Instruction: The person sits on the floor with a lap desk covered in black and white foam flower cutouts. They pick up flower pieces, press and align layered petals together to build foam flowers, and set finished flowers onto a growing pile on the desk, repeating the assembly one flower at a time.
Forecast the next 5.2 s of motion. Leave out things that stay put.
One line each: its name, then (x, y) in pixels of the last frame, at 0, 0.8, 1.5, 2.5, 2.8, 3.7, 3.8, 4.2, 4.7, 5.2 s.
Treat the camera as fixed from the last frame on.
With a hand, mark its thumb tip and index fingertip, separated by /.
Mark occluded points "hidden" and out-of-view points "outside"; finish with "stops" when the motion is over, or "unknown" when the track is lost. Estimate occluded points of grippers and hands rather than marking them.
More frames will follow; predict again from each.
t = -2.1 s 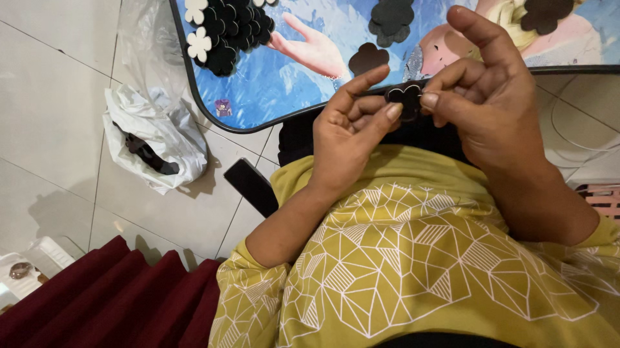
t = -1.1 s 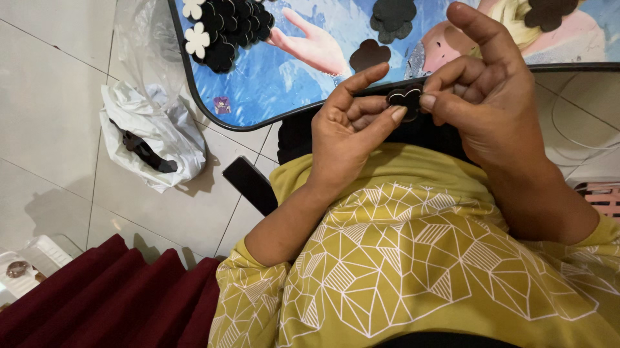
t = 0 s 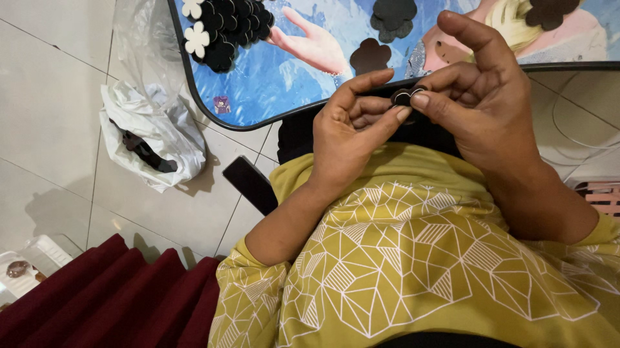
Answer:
layered black foam flower: (409, 102) (413, 94) (413, 94) (418, 100) (420, 100) (414, 99) (414, 99) (411, 95) (395, 84) hidden
left hand: (401, 115)/(386, 74) (401, 110)/(382, 66) (399, 110)/(375, 58) (402, 115)/(383, 61) (381, 99)/(374, 57) (392, 103)/(385, 61) (390, 102)/(384, 60) (399, 109)/(380, 59) (381, 90)/(361, 44) outside
right hand: (420, 100)/(448, 27) (425, 91)/(452, 23) (424, 103)/(450, 26) (421, 104)/(453, 32) (426, 98)/(454, 27) (421, 97)/(446, 29) (421, 97)/(446, 30) (419, 96)/(446, 24) (444, 79)/(457, 24) (455, 74)/(467, 17)

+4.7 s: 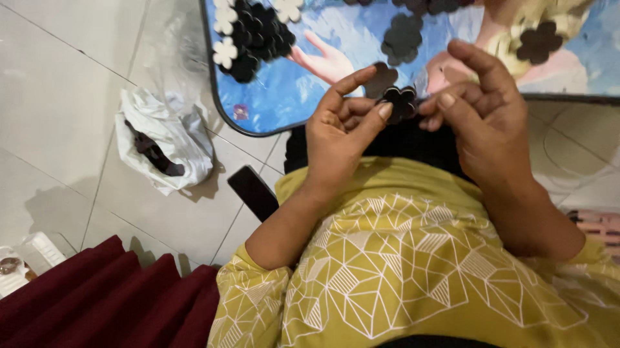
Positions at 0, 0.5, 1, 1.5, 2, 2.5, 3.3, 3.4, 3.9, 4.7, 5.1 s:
small black-and-white foam flower: (288, 8) (288, 8) (288, 8) (288, 8) (288, 8) (288, 8) outside (304, 5) (340, 40) (404, 102) (411, 115)
pile of small black and white flower cutouts: (251, 38) (251, 38) (251, 38) (251, 38) (251, 38) (251, 38) (269, 20) (287, 35) (340, 70) (310, 72) (310, 72)
left hand: (385, 107)/(369, 66) outside (393, 38)/outside (390, 46)/(386, 9) (387, 48)/(382, 12) (368, 72)/(362, 42) (292, 4)/outside (322, 33)/outside (365, 64)/(354, 30) (390, 105)/(381, 47) (394, 119)/(389, 64)
right hand: (443, 101)/(455, 55) (453, 97)/(465, 49) (524, 11)/outside (485, 7)/outside (506, 8)/outside (522, 33)/outside (465, 128)/(496, 79) (467, 137)/(489, 88) (467, 150)/(464, 94) (448, 131)/(438, 115) (431, 135)/(414, 118)

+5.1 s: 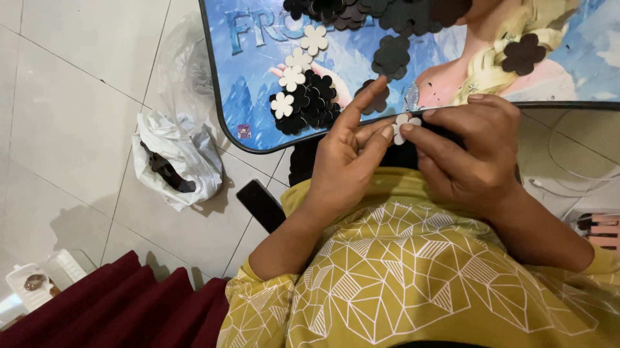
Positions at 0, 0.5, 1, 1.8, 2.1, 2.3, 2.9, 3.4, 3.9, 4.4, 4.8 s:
small black-and-white foam flower: (405, 128) (397, 129) (403, 136) (444, 111) (444, 109) (444, 109) (450, 111) (426, 162) (416, 150) stops
dark brown foam flower: (392, 52) (392, 52) (392, 52) (392, 52) (392, 52) (392, 52) (401, 57) (407, 161) (410, 151) stops
left hand: (388, 132)/(381, 80) (382, 131)/(372, 81) (386, 133)/(382, 87) (390, 80)/(391, 62) (386, 76)/(385, 63) (377, 79)/(382, 72) (376, 79)/(374, 68) (389, 154)/(393, 153) (394, 149)/(410, 134) (392, 149)/(412, 136) (387, 146)/(409, 134)
right hand: (425, 145)/(406, 131) (424, 144)/(412, 125) (425, 132)/(437, 115) (462, 117)/(501, 81) (464, 114)/(500, 75) (465, 114)/(501, 78) (468, 119)/(495, 80) (448, 156)/(444, 119) (443, 145)/(441, 112) (435, 149)/(435, 113) (434, 149)/(435, 109)

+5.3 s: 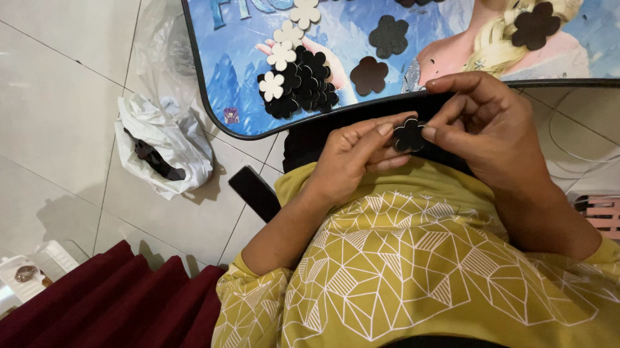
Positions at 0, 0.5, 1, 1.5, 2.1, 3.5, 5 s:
left hand: (383, 127)/(407, 114) (379, 121)/(393, 95) (397, 135)/(404, 111) (396, 135)/(396, 107) (396, 138)/(394, 104) (387, 126)/(385, 92) (400, 145)/(388, 95)
right hand: (432, 131)/(433, 87) (427, 129)/(430, 85) (426, 130)/(430, 86) (430, 129)/(437, 82) (419, 139)/(431, 80) (415, 139)/(415, 86) (417, 132)/(421, 78)

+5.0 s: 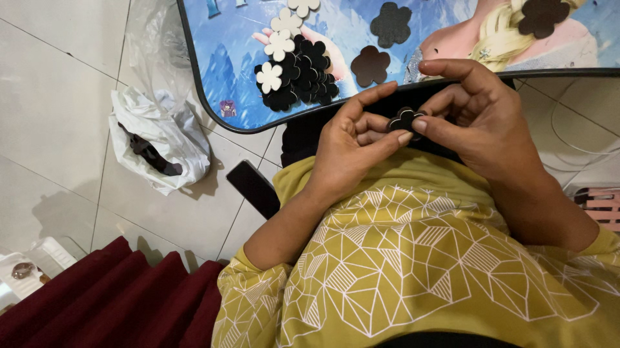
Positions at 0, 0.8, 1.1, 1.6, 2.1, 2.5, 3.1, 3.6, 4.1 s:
small black-and-white foam flower: (407, 124) (407, 124) (410, 116) outside outside outside stops
dark brown foam flower: (407, 123) (407, 124) (410, 116) outside outside outside stops
small black-and-white foam flower: (303, 4) (303, 4) (303, 4) (303, 4) (303, 4) (303, 4) (303, 4) (309, 9) (385, 61)
left hand: (403, 138)/(391, 86) (398, 125)/(386, 81) (402, 114)/(391, 70) outside outside (306, 4)/outside (305, 2)/outside (297, 12)/(290, 1) (367, 72)/(361, 32)
right hand: (421, 124)/(426, 69) (416, 138)/(419, 77) (415, 137)/(424, 60) (429, 132)/(428, 70) (530, 8)/outside outside outside outside (460, 87)/(501, 41)

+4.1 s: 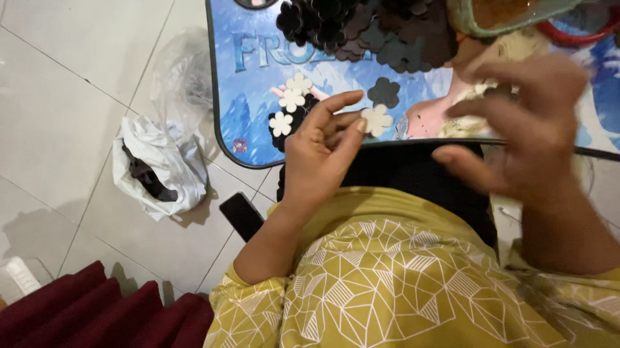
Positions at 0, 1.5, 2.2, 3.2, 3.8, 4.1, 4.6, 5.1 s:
small black-and-white foam flower: (376, 120) (401, 150) (416, 161) (436, 164) (430, 167) (412, 167) (409, 170) (408, 170)
dark brown foam flower: (384, 93) (384, 93) (384, 93) (405, 163) (403, 169) stops
left hand: (360, 127)/(357, 96) (386, 156)/(393, 125) (391, 155)/(397, 128) (399, 155)/(403, 118) (389, 154)/(394, 121) (390, 158)/(386, 117) (390, 160)/(389, 119) (386, 155)/(389, 119)
right hand: (434, 146)/(464, 116) (433, 153)/(428, 141) (434, 162)/(455, 147) (458, 162)/(477, 133) (449, 166)/(460, 137) (432, 169)/(445, 136) (429, 171)/(442, 138) (426, 170)/(438, 135)

